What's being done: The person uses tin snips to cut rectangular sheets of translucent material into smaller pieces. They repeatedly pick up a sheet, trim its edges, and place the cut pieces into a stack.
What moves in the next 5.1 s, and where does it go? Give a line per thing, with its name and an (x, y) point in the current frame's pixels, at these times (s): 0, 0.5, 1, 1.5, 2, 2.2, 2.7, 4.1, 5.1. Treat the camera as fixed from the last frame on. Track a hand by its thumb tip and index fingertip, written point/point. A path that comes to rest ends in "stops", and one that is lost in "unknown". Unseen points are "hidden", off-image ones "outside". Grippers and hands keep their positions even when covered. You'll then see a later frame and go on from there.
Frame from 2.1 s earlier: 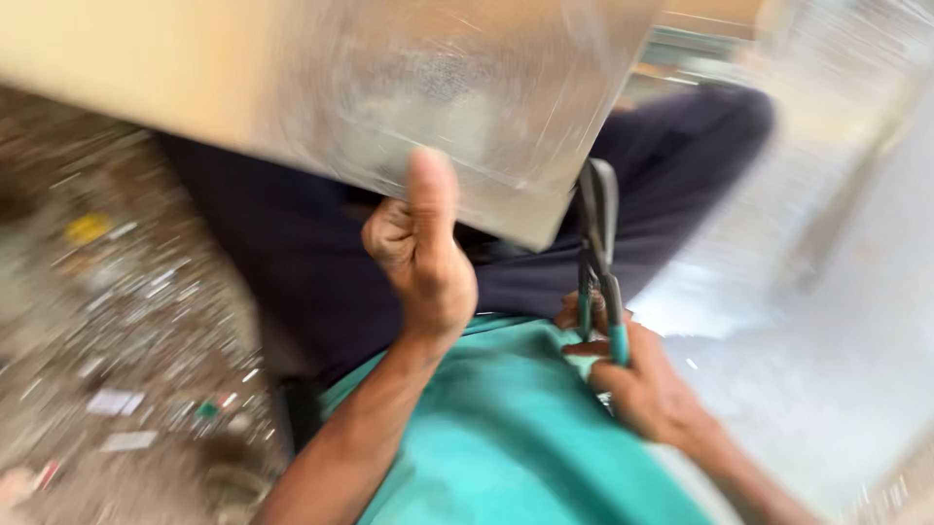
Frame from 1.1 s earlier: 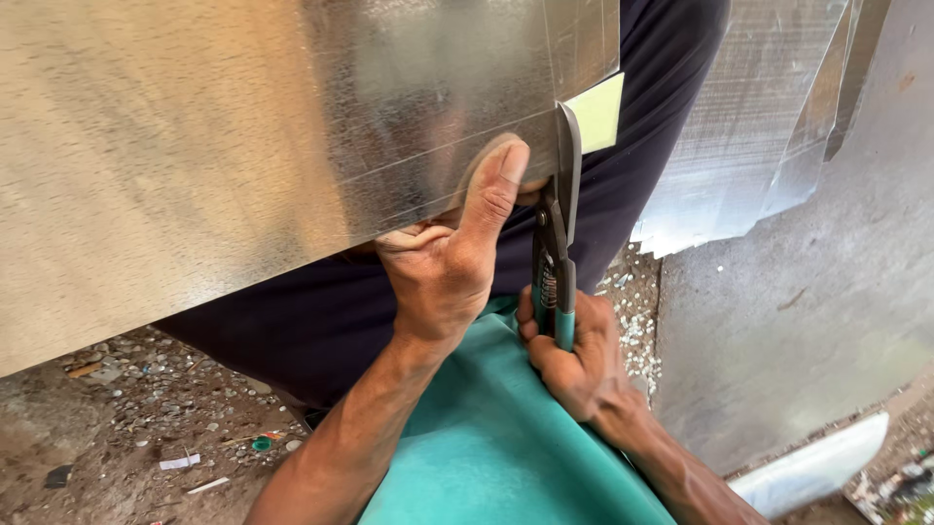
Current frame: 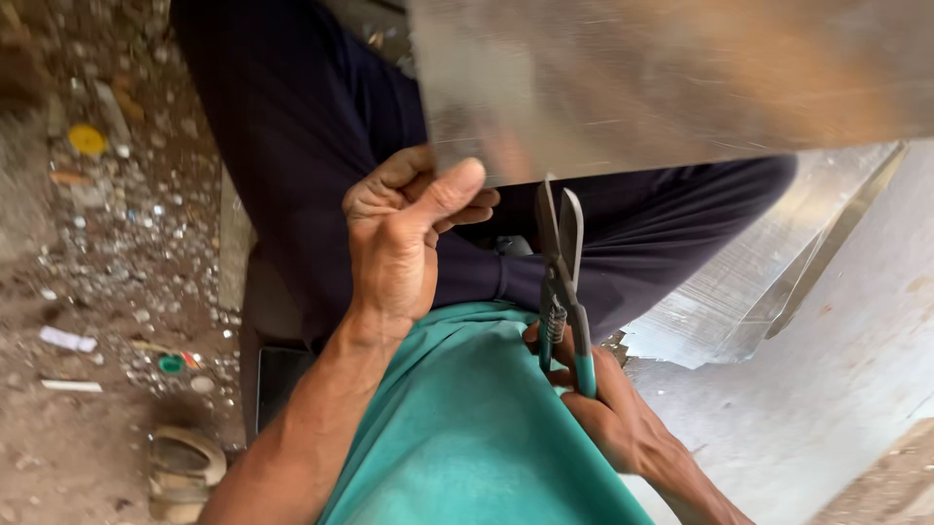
tin snips with teal handles: (562, 284) (557, 261) (560, 260) (636, 286) (655, 248) (648, 249) (658, 253) (515, 230) (609, 265)
large shiny metal sheet: (657, 76) (641, 93) (633, 103) (617, 74) (548, 62) (542, 66) (528, 43) (584, 48) (493, 80)
left hand: (455, 185)/(463, 179) (494, 184)/(490, 185) (495, 188)/(490, 186) (612, 65)/(606, 108) (678, 171)/(675, 153) (664, 181)/(664, 164) (703, 150)/(682, 126) (428, 165)/(432, 149) (628, 172)/(624, 151)
right hand: (571, 406)/(533, 339) (560, 383)/(523, 307) (577, 361)/(553, 337) (615, 379)/(587, 317) (604, 339)/(597, 267) (609, 342)/(599, 287) (644, 329)/(644, 324) (542, 357)/(495, 292) (582, 373)/(564, 299)

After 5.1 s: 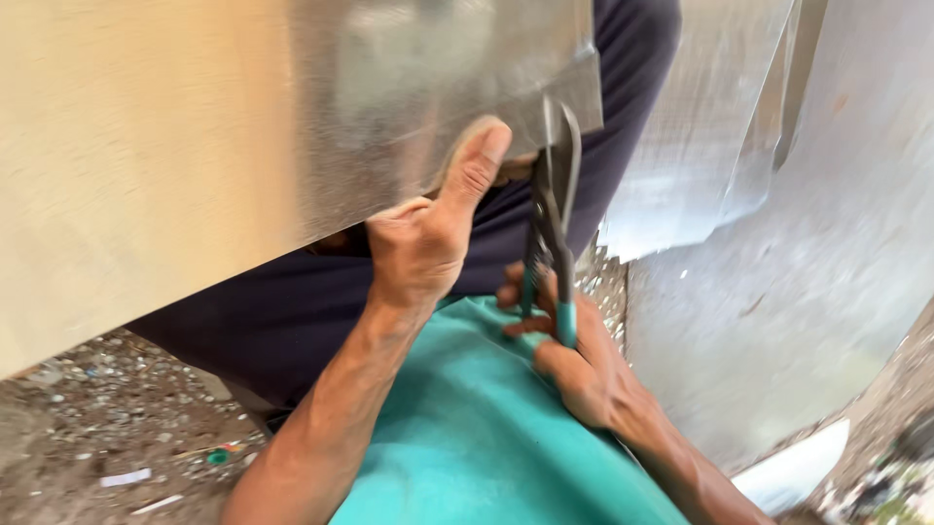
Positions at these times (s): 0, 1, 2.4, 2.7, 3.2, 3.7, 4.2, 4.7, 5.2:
tin snips with teal handles: (553, 226) (592, 220) (467, 251) (462, 240) (513, 229) (563, 196) (570, 191) (603, 227) (567, 272)
large shiny metal sheet: (263, 131) (248, 112) (506, 25) (509, 33) (528, 8) (292, 92) (286, 94) (192, 26) outside
left hand: (488, 151)/(478, 124) (570, 87)/(544, 59) (311, 219)/(316, 219) (318, 220)/(323, 222) (239, 55)/(318, 137) (527, 122)/(522, 96) (544, 120)/(538, 99) (562, 130)/(534, 96) (535, 231)/(540, 196)
right hand: (554, 361)/(519, 280) (609, 303)/(604, 286) (503, 373)/(456, 304) (498, 356)/(475, 324) (556, 336)/(529, 301) (528, 323)/(510, 244) (539, 308)/(522, 274) (591, 299)/(576, 285) (553, 308)/(543, 296)

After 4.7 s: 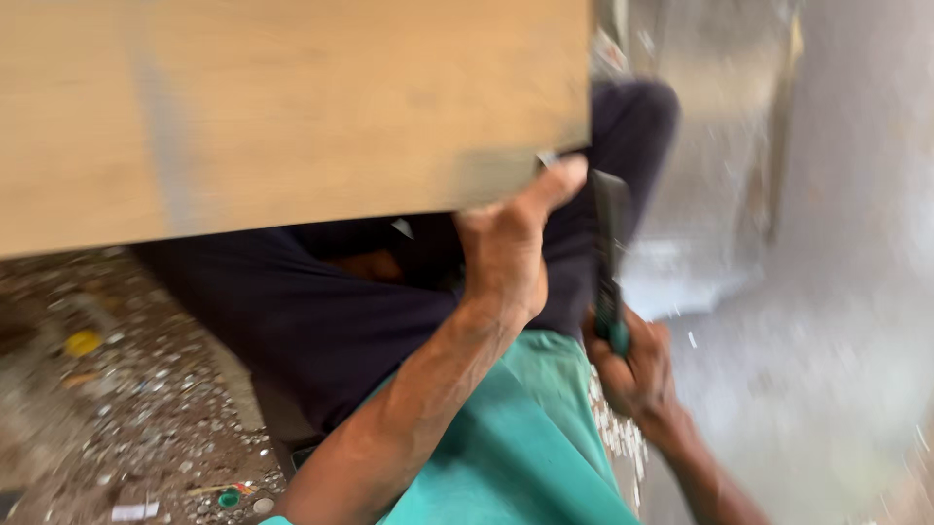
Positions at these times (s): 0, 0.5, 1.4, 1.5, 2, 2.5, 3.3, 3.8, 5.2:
tin snips with teal handles: (610, 262) (580, 307) (592, 233) (592, 229) (479, 237) (358, 249) (315, 220) (549, 246) (571, 218)
large shiny metal sheet: (285, 109) (308, 23) outside outside outside outside hidden hidden hidden
large shiny metal sheet: hidden hidden hidden hidden hidden (110, 61) (80, 57) (250, 116) (257, 76)
left hand: (568, 175)/(545, 151) (550, 260)/(553, 232) outside outside outside (150, 245)/(161, 229) (46, 216)/(90, 232) (418, 166)/(423, 167) (416, 112)/(439, 74)
right hand: (604, 327)/(589, 315) (570, 341)/(560, 330) (579, 309)/(566, 301) (576, 303)/(566, 298) (513, 339)/(493, 331) (429, 357)/(371, 304) (381, 314)/(377, 310) (550, 356)/(514, 284) (597, 306)/(587, 308)

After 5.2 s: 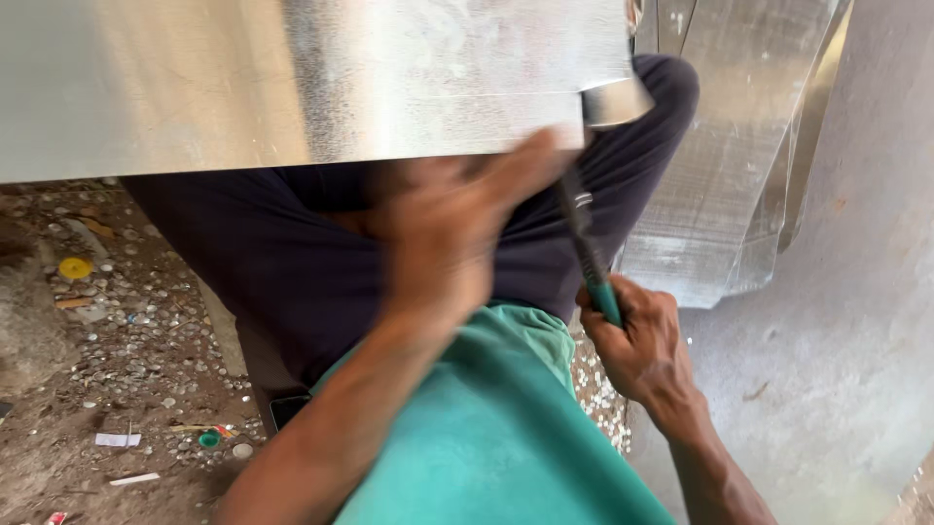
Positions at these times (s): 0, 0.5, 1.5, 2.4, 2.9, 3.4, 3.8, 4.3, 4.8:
tin snips with teal handles: (584, 233) (499, 263) (487, 237) (572, 200) (579, 199) (595, 193) (526, 232) (361, 224) (358, 225)
large shiny metal sheet: (314, 80) (441, 65) (433, 82) (351, 111) (341, 104) (294, 98) (70, 152) (259, 77) (315, 64)
left hand: (470, 131)/(486, 91) (324, 192)/(332, 185) (275, 75)/(306, 130) (545, 125)/(542, 112) (549, 104)/(548, 101) (447, 148)/(462, 126) outside/(21, 135) (181, 207)/(189, 192) (214, 214)/(222, 213)
right hand: (604, 320)/(592, 322) (536, 375)/(493, 328) (518, 325)/(516, 332) (545, 307)/(535, 243) (565, 281)/(558, 282) (594, 294)/(591, 301) (536, 319)/(530, 319) (419, 353)/(371, 293) (412, 334)/(404, 326)

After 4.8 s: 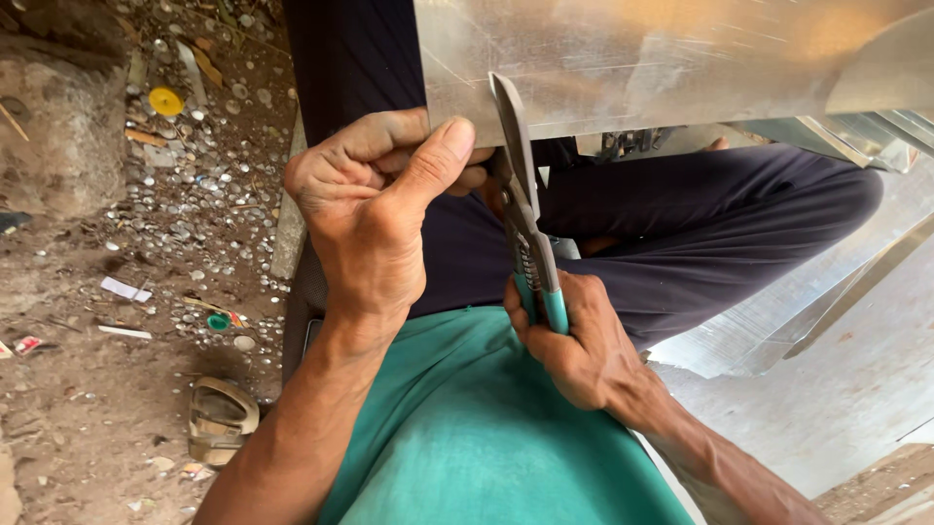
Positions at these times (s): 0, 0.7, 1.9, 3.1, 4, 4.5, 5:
tin snips with teal handles: (524, 207) (665, 282) (674, 276) (594, 227) (621, 286) (728, 349) (719, 259)
large shiny metal sheet: (671, 61) (604, 69) (625, 88) (714, 81) (706, 98) (765, 74) (664, 69)
left hand: (448, 146)/(449, 147) (669, 170)/(665, 167) (771, 177)/(735, 151) (547, 155)/(552, 143) (603, 83)/(608, 146) (726, 97)/(693, 172) (747, 194)/(758, 175)
right hand: (538, 335)/(527, 322) (620, 381)/(605, 307) (652, 347)/(655, 339) (590, 356)/(561, 286) (661, 393)/(635, 317) (654, 406)/(644, 345) (660, 340)/(657, 278)

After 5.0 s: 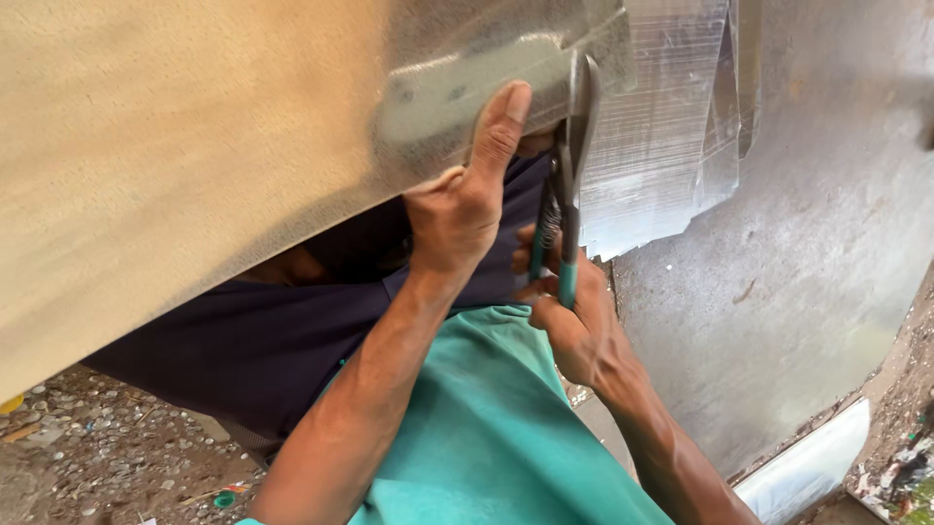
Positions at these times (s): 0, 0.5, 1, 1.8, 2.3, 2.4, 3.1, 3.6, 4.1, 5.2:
tin snips with teal handles: (566, 182) (573, 180) (565, 211) (526, 252) (530, 239) (511, 229) (464, 239) (374, 254) (290, 274) (496, 228)
large shiny metal sheet: (263, 131) (262, 125) (188, 130) outside hidden hidden hidden hidden hidden hidden
large shiny metal sheet: hidden hidden hidden hidden hidden hidden hidden outside (63, 53) (71, 157)
left hand: (514, 126)/(513, 96) (522, 129)/(520, 99) (513, 122)/(504, 93) (579, 209)/(565, 141) outside unknown
right hand: (546, 310)/(524, 237) (565, 299)/(543, 270) (587, 287)/(585, 274) (524, 309)/(517, 301) (536, 323)/(529, 313) (527, 313)/(518, 301) (516, 322)/(498, 314) (452, 348)/(425, 329) (370, 392)/(312, 315) (511, 357)/(469, 282)

